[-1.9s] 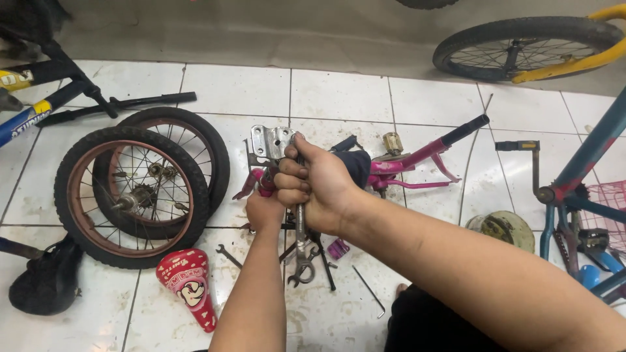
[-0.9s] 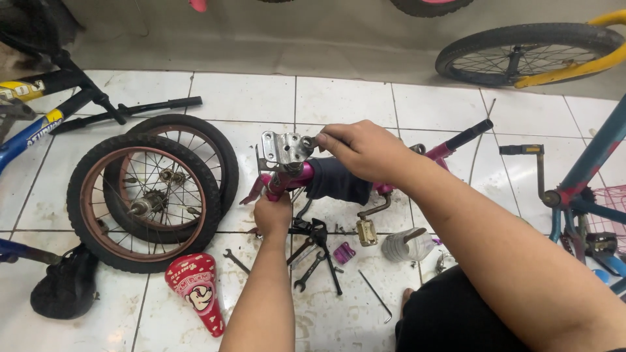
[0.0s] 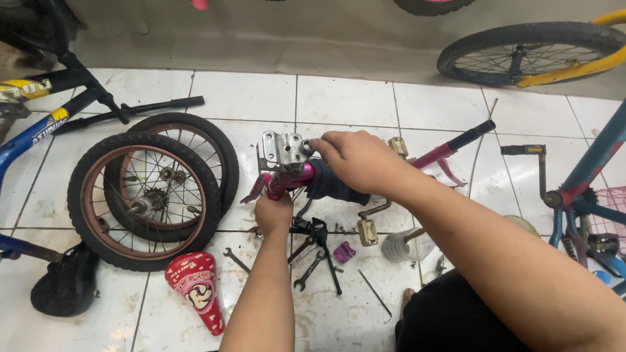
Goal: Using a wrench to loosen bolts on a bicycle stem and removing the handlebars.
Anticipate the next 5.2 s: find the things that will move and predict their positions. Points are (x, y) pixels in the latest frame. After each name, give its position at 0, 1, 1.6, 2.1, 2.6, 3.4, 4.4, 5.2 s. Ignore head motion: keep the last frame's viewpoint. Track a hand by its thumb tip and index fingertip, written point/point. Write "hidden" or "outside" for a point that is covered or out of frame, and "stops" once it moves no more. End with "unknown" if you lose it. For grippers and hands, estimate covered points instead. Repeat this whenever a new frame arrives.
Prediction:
long double-ended ring wrench: (360, 164) (342, 212) (328, 220) (351, 206) (482, 123) (486, 151) (511, 160) (515, 157)
pink child's bicycle frame: (354, 182) (359, 177) (361, 175) (357, 174) (358, 178) (353, 177) (367, 167) (366, 168)
left hand: (282, 193)/(283, 196) (281, 195)/(281, 198) (280, 196)/(279, 197) (282, 195)/(282, 196) (283, 192)/(277, 191) (268, 193)/(268, 200) (281, 168)/(281, 173) (278, 195)/(258, 184)
right hand: (318, 140)/(325, 163) (313, 138)/(309, 160) (318, 137)/(310, 159) (323, 129)/(321, 151) (458, 90)/(463, 87) (467, 115)/(474, 115) (498, 121)/(501, 123) (492, 132)/(498, 118)

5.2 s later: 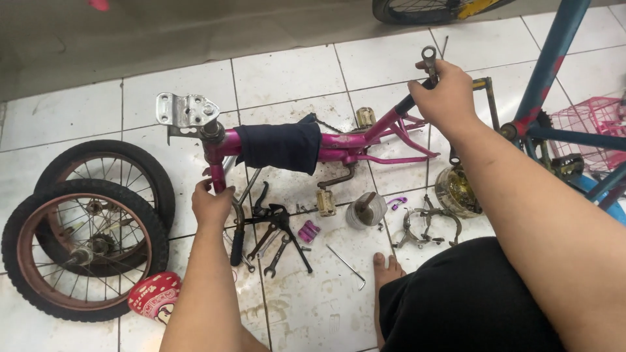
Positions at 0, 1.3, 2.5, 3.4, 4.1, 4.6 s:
long double-ended ring wrench: (442, 108) (339, 205) (350, 244) (344, 254) (336, 253) (336, 253)
left hand: (231, 191)/(210, 184) (242, 227)/(226, 213) (229, 232)/(214, 213) (217, 234)/(197, 220) (193, 238)/(179, 220) (191, 234)/(179, 220)
right hand: (414, 86)/(420, 70) (310, 207)/(311, 204) (326, 241)/(332, 238) (303, 246)/(303, 233) (237, 228)/(255, 214) (246, 220)/(253, 218)

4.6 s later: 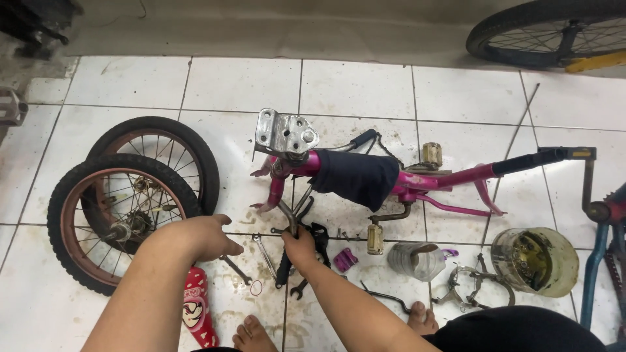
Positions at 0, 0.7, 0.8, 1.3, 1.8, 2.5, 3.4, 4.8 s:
silver handlebar with blue grips: (300, 202) (313, 200) (314, 202) (304, 230) (311, 304) (301, 308) (182, 296) (328, 149)
left hand: (236, 250)/(223, 227) (243, 238)/(230, 216) (251, 235)/(235, 212) (269, 228)/(248, 207) (268, 219)/(257, 203) (299, 235)/(269, 221) (170, 204)/(150, 217) (295, 145)/(261, 119)
right hand: (286, 234)/(291, 230) (302, 221)/(301, 225) (307, 217)/(305, 224) (315, 219)/(315, 221) (360, 266)/(343, 278) (396, 242)/(358, 268) (343, 280)/(344, 293) (358, 191)/(356, 213)

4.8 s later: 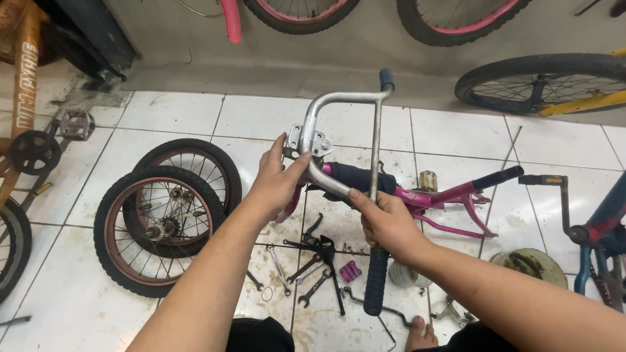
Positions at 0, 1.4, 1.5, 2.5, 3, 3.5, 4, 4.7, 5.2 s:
silver handlebar with blue grips: (331, 152) (321, 168) (322, 167) (320, 170) (320, 168) (319, 171) stops
pink stem clamp plate: (350, 271) (350, 271) (350, 271) (350, 271) (350, 271) (350, 271) (347, 276) (344, 281) (339, 284)
left hand: (307, 152)/(283, 136) (314, 155)/(287, 138) (313, 155)/(287, 139) (317, 154)/(289, 136) (316, 158)/(288, 137) (313, 160)/(307, 131) (319, 161)/(305, 128) stops
right hand: (354, 189)/(353, 211) (333, 202)/(338, 204) (334, 197)/(339, 198) (339, 203)/(344, 200) (338, 211)/(340, 204) (348, 220)/(349, 217) (326, 275)/(330, 261) (343, 288)/(350, 274) (341, 280)/(346, 277)

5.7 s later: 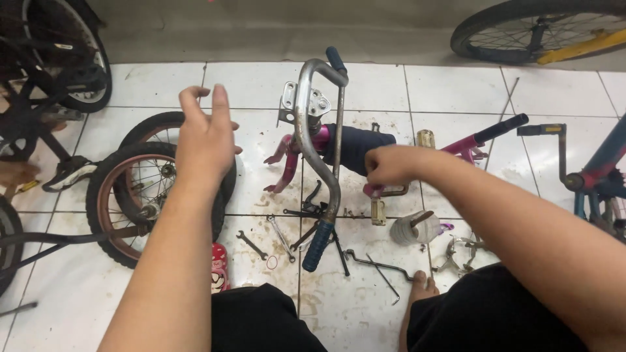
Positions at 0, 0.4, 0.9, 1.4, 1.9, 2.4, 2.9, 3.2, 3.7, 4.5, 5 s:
pink stem clamp plate: (374, 189) (357, 133) (336, 135) (339, 134) (336, 134) (335, 131) (329, 130) (325, 131) stops
small knobby-tire wheel with sprocket: (152, 205) (152, 205) (158, 207) (154, 206) (160, 206) (153, 212) (174, 205) (177, 210) (179, 212) (181, 209) (169, 203)
small smoother-tire wheel with reddish rim: (176, 171) (176, 171) (176, 171) (176, 171) (176, 171) (176, 171) (205, 171) (208, 175) (210, 177) (213, 175) (203, 170)
left hand: (218, 89)/(206, 95) (216, 222)/(197, 225) (233, 233)/(208, 221) (233, 228)/(204, 217) (236, 236)/(207, 215) (228, 230)/(203, 215) (240, 239)/(218, 230) (242, 240)/(219, 232) (240, 241)/(221, 234) (236, 242)/(218, 231) (222, 222)/(207, 214)
right hand: (373, 181)/(372, 177) (361, 128)/(342, 114) (343, 133)/(335, 108) (348, 131)/(336, 114) (344, 130)/(330, 120) (346, 131)/(329, 116) (339, 126)/(326, 112) (336, 126)/(326, 115) (328, 128)/(319, 116) stops

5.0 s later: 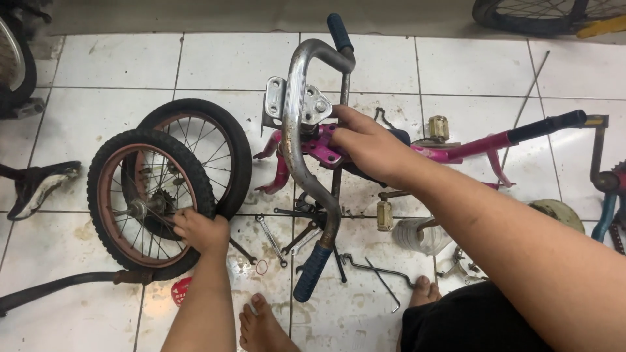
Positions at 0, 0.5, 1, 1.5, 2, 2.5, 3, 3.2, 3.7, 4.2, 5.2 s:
silver handlebar with blue grips: (298, 135) (298, 135) (298, 135) (306, 145) (309, 158) (301, 164) (305, 146) (302, 140) (303, 130) (304, 131) (311, 134)
pink stem clamp plate: (326, 146) (325, 148) (326, 147) (327, 149) (319, 146) (345, 122) (327, 110) (324, 105) (321, 89) (301, 95) (305, 97)
small knobby-tire wheel with sprocket: (152, 204) (161, 199) (175, 196) (176, 194) stops
small smoother-tire wheel with reddish rim: (187, 168) (193, 163) (200, 158) stops
left hand: (213, 221)/(196, 212) (221, 201)/(205, 192) (246, 208)/(224, 199) (244, 221)/(223, 213) (296, 143)/(257, 145) (289, 146)/(273, 154) (303, 149)/(290, 151) (302, 144)/(290, 150) (304, 143)/(291, 147) (309, 144)/(289, 142) (292, 99)/(284, 99)
right hand: (335, 139)/(321, 116) (333, 140)/(322, 119) (334, 139)/(323, 119) (331, 140)/(322, 120) (329, 144)/(320, 124) (352, 117)/(348, 96) (332, 131)/(323, 115) (322, 144)/(325, 121) (321, 121)/(333, 70) (312, 121)/(295, 87) (313, 122)/(316, 83)

